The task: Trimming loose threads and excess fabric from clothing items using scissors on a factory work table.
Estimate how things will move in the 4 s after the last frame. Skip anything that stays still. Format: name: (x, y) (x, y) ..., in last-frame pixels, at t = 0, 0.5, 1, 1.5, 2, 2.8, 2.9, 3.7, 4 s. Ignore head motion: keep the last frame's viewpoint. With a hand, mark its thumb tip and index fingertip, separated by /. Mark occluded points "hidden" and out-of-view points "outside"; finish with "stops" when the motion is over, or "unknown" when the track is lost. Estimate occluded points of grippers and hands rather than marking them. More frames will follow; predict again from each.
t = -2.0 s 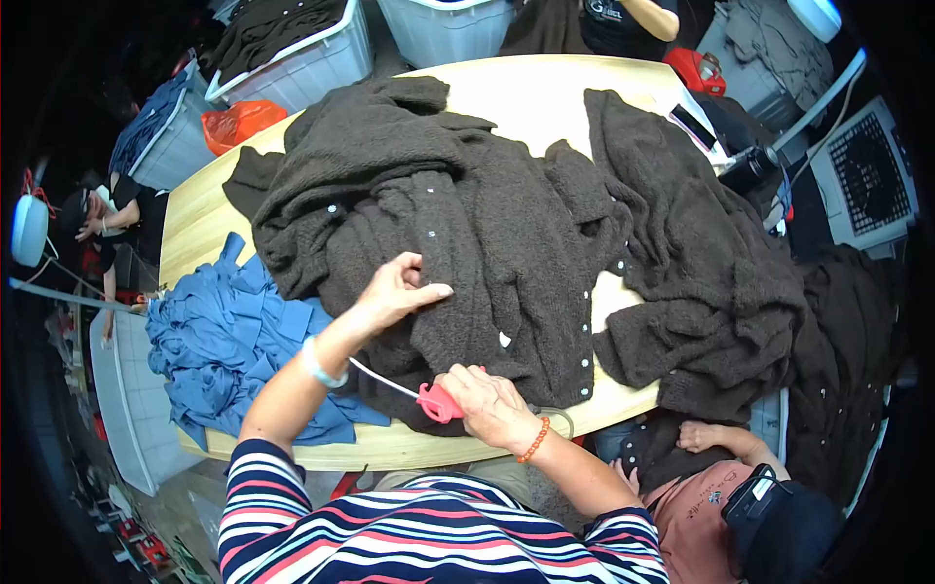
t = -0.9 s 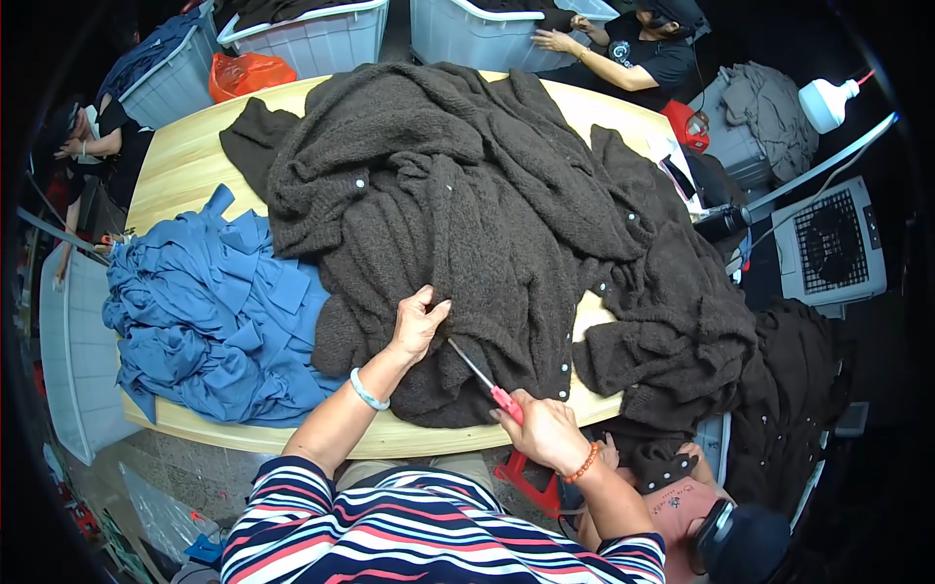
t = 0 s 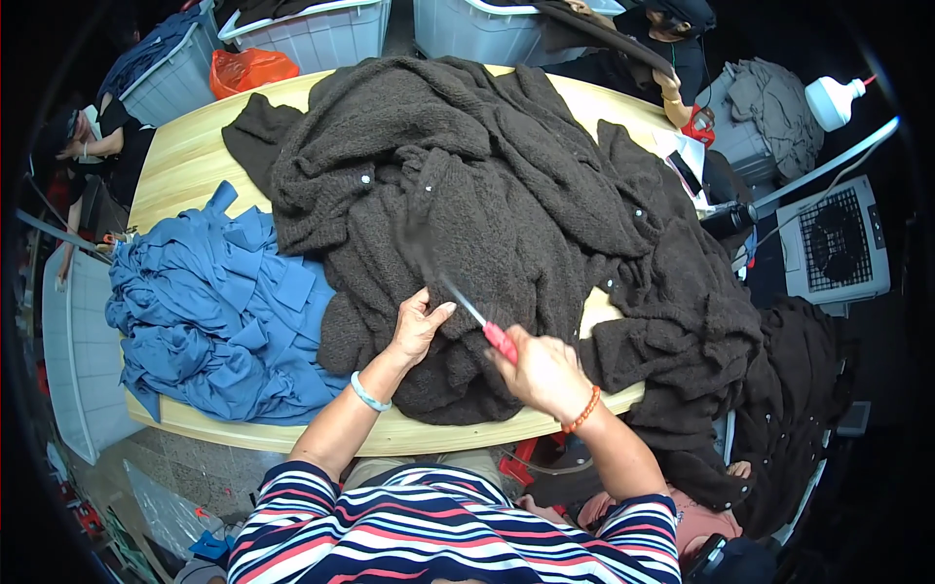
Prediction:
red air blow gun with metal nozzle: (500, 340) (508, 291) (510, 270) (497, 257) (493, 271) (504, 373) (502, 381) (558, 401) (564, 436)
dark brown knit cardigan: (456, 277) (460, 274) (469, 267) (468, 270) (465, 269) (463, 279) (466, 278) (481, 303) (464, 297)
left hand: (454, 306)/(454, 290) (441, 263)/(439, 249) (442, 200)/(447, 194) (434, 212)/(438, 202) (427, 213)/(428, 193) (422, 265)/(426, 258) (423, 264)/(426, 256) (451, 348)/(451, 336) (487, 371)/(505, 360)
right hand: (491, 354)/(511, 347) (496, 300)/(504, 293) (500, 278)/(514, 281) (493, 270)/(506, 267) (491, 287)/(504, 283) (504, 383)/(520, 374) (502, 392)/(516, 381) (550, 409)/(556, 395) (558, 439)/(564, 430)

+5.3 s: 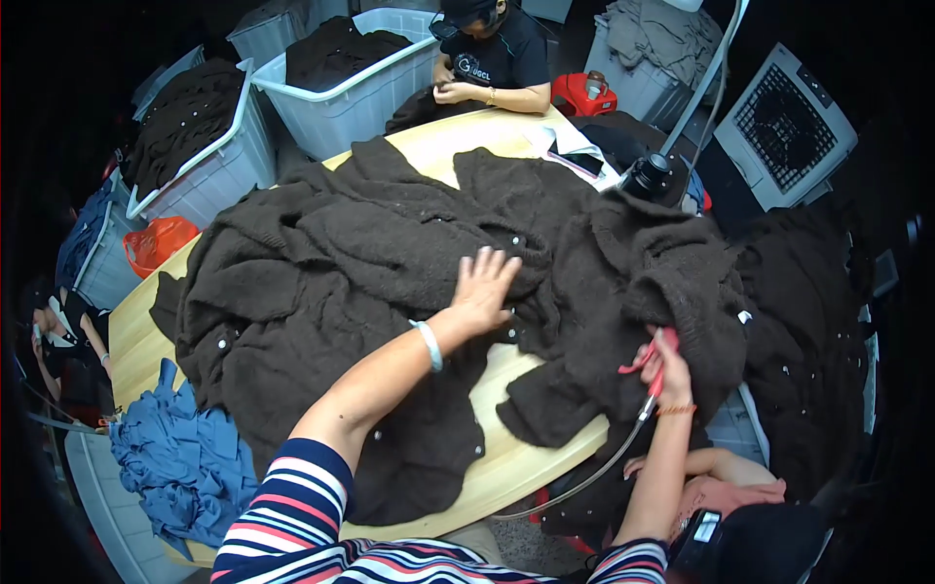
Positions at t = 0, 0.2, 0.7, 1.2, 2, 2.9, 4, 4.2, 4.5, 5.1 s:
red air blow gun with metal nozzle: (656, 359) (619, 384) (559, 387) (476, 478) (441, 532) (422, 548) (474, 440) (479, 456) (485, 530) (506, 466)
dark brown knit cardigan: (402, 234) (416, 241) (385, 370) (360, 395) (363, 392) (368, 399) (375, 377) (375, 378) (376, 382) (376, 373)
left hand: (505, 313)/(515, 258) (466, 296)/(483, 259) (312, 473)/(338, 457) (379, 437)/(369, 396) (391, 475)/(387, 439) (368, 467)/(364, 443) (430, 424)/(424, 419) (430, 429)/(422, 423) (438, 433)/(432, 417) (454, 402)/(449, 382)
right hand: (661, 332)/(647, 329) (602, 380)/(599, 368) (539, 392)/(537, 370) (462, 487)/(467, 460) (435, 540)/(446, 524) (420, 552)/(425, 540) (466, 450)/(482, 440) (472, 465)/(485, 455) (473, 536)/(482, 518) (496, 475)/(508, 462)

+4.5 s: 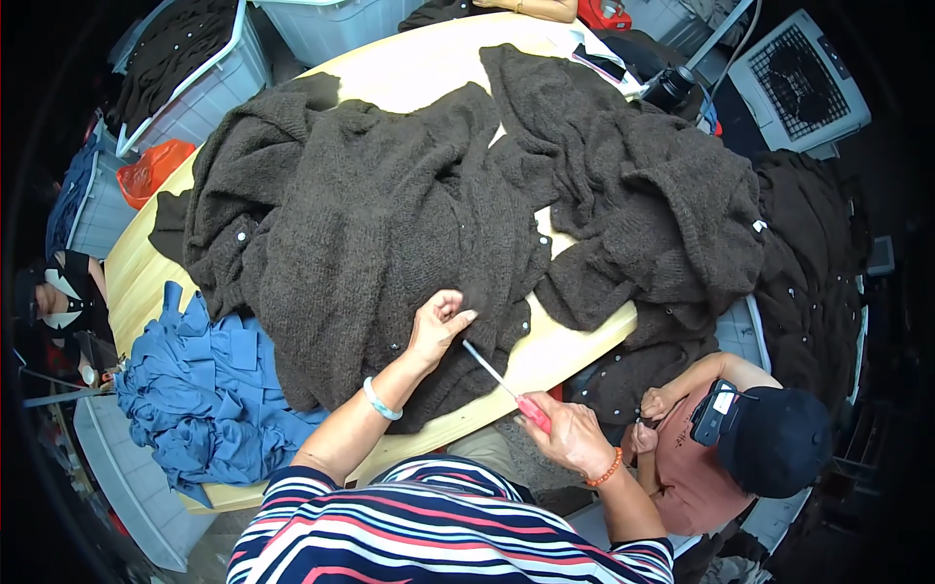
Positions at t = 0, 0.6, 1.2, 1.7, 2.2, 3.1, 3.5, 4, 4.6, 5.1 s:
red air blow gun with metal nozzle: (533, 412) (551, 340) (569, 368) (555, 397) (455, 443) (570, 269) (602, 210) (311, 343) (211, 374) (191, 369)
dark brown knit cardigan: (406, 263) (401, 260) (398, 260) (394, 267) (428, 248) (683, 162) (131, 464) stops
left hand: (474, 313)/(466, 297) (486, 281)/(480, 262) (484, 282)/(476, 272) (466, 303)/(460, 300) (341, 294)/(331, 293) (549, 250)/(547, 207) (506, 333)/(507, 301) (220, 421)/(196, 412) (230, 408)/(207, 404) (219, 426)/(206, 418)
right hand: (524, 419)/(529, 399) (543, 348)/(551, 337) (558, 378)/(561, 366) (550, 408)/(552, 391) (458, 453)/(454, 432) (679, 227)/(686, 221) (586, 221)/(589, 214) (309, 364)/(299, 332) (221, 390)/(210, 368) (197, 384)/(183, 359)

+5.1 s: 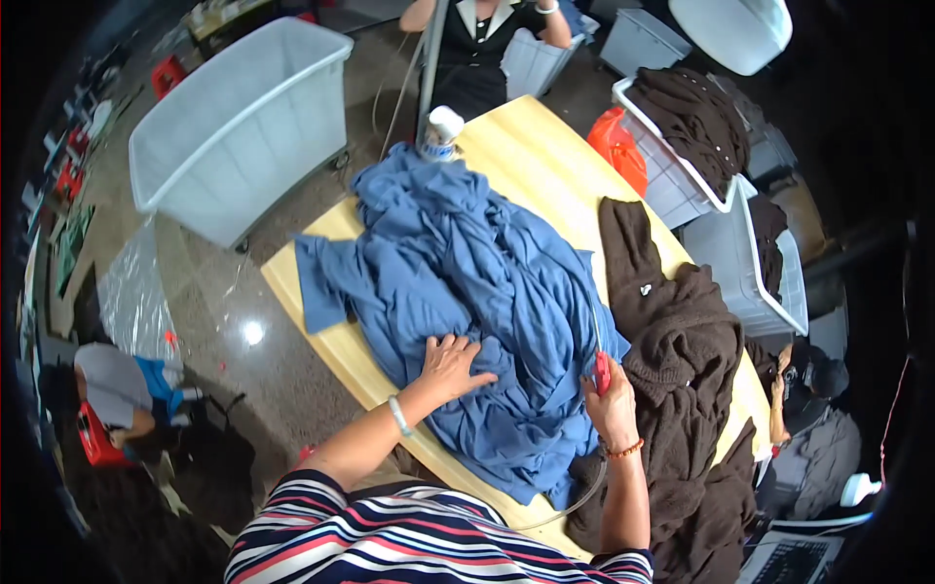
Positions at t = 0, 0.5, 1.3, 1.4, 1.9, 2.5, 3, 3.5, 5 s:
red air blow gun with metal nozzle: (602, 371) (562, 306) (524, 391) (514, 410) (532, 414) (554, 399) (476, 437) (602, 385) (600, 416)
blue buttoned garment: (482, 307) (463, 282) (466, 288) (449, 298) (456, 299) (438, 319) (431, 320) (458, 302) (499, 303)
left hand: (491, 373)/(478, 340) (443, 271)/(439, 249) (387, 221)/(393, 207) (344, 235)/(348, 216) (394, 238)/(410, 223) (377, 255)/(376, 243) (337, 312)/(361, 290) (370, 216)/(374, 218) (464, 323)/(472, 327)
right hand: (586, 378)/(601, 352) (545, 313)/(567, 299) (528, 401)/(529, 371) (521, 420)/(523, 390) (535, 424)/(536, 392) (537, 400)/(549, 376) (472, 439)/(488, 400) (584, 396)/(586, 371) (586, 423)/(603, 388)

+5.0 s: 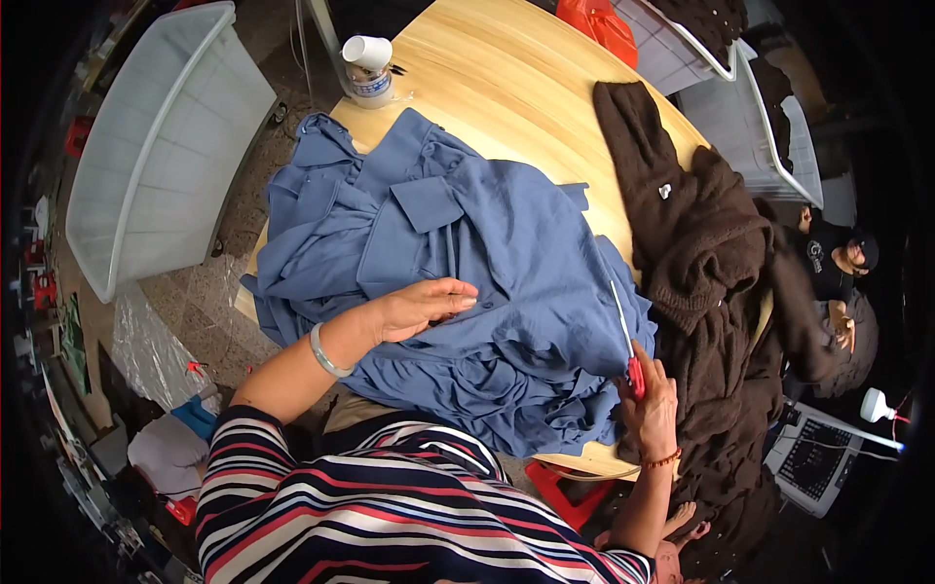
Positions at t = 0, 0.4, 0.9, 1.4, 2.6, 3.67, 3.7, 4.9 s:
red air blow gun with metal nozzle: (636, 377) (568, 398) (547, 406) (557, 359) (505, 396) (667, 228) (660, 237) (620, 250)
blue buttoned garment: (504, 255) (480, 267) (480, 265) (470, 254) (490, 269) (584, 146) (581, 147) (424, 21)
left hand: (470, 307)/(479, 298) (478, 306)/(477, 305) (467, 283)/(475, 287) (487, 263)/(487, 263) (443, 309)/(445, 307) (524, 69)/(527, 33) (508, 115)/(514, 74) (448, 260)/(444, 240)
right hand: (622, 385)/(636, 345) (559, 410)/(568, 378) (537, 420)/(540, 392) (547, 367)/(557, 344) (507, 409)/(508, 380) (658, 234)/(669, 202) (650, 245)/(660, 214) (593, 254)/(615, 235)

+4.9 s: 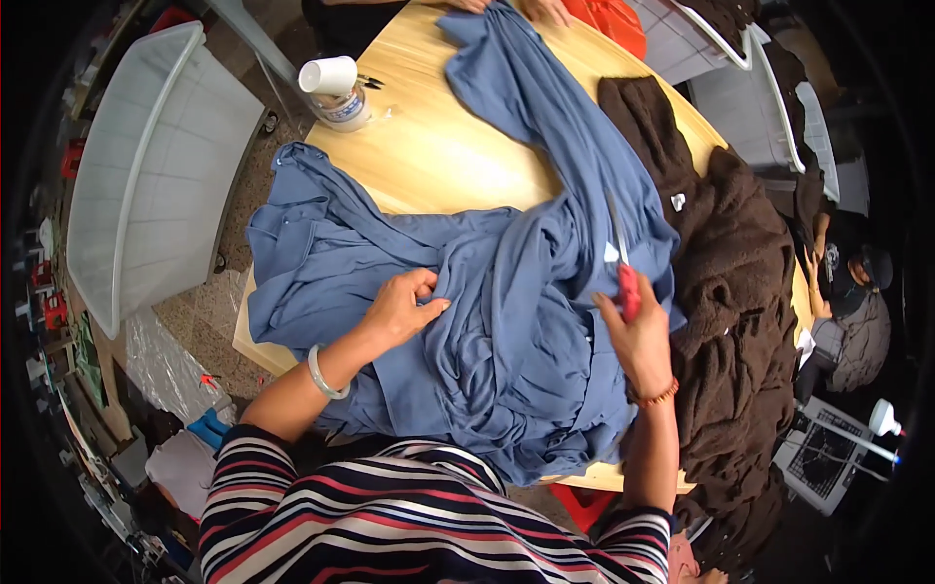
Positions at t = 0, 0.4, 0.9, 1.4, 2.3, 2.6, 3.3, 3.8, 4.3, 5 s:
red air blow gun with metal nozzle: (628, 289) (617, 268) (644, 418) (586, 477) (596, 477) (614, 458) (622, 438) (610, 449) (593, 455) (563, 485)
blue buttoned garment: (482, 328) (513, 345) (538, 367) (534, 366) (543, 378) (538, 357) (531, 369) (541, 353) (534, 358) (521, 359)
left hand: (442, 301)/(437, 277) (527, 426)/(531, 398) (535, 395)/(534, 399) (518, 390)/(521, 385) (529, 374)/(527, 359) (528, 324)/(530, 327) (588, 421)/(575, 401) (538, 361)/(543, 378) (535, 366)/(539, 378) (500, 408)/(501, 401)
right hand: (598, 294)/(623, 270) (599, 292)/(616, 259) (629, 417)/(646, 398) (570, 491)/(583, 472) (583, 485)/(592, 459) (602, 469)/(611, 442) (608, 448)/(618, 419) (599, 460)/(608, 438) (590, 467)/(599, 450) (562, 494)/(564, 475)

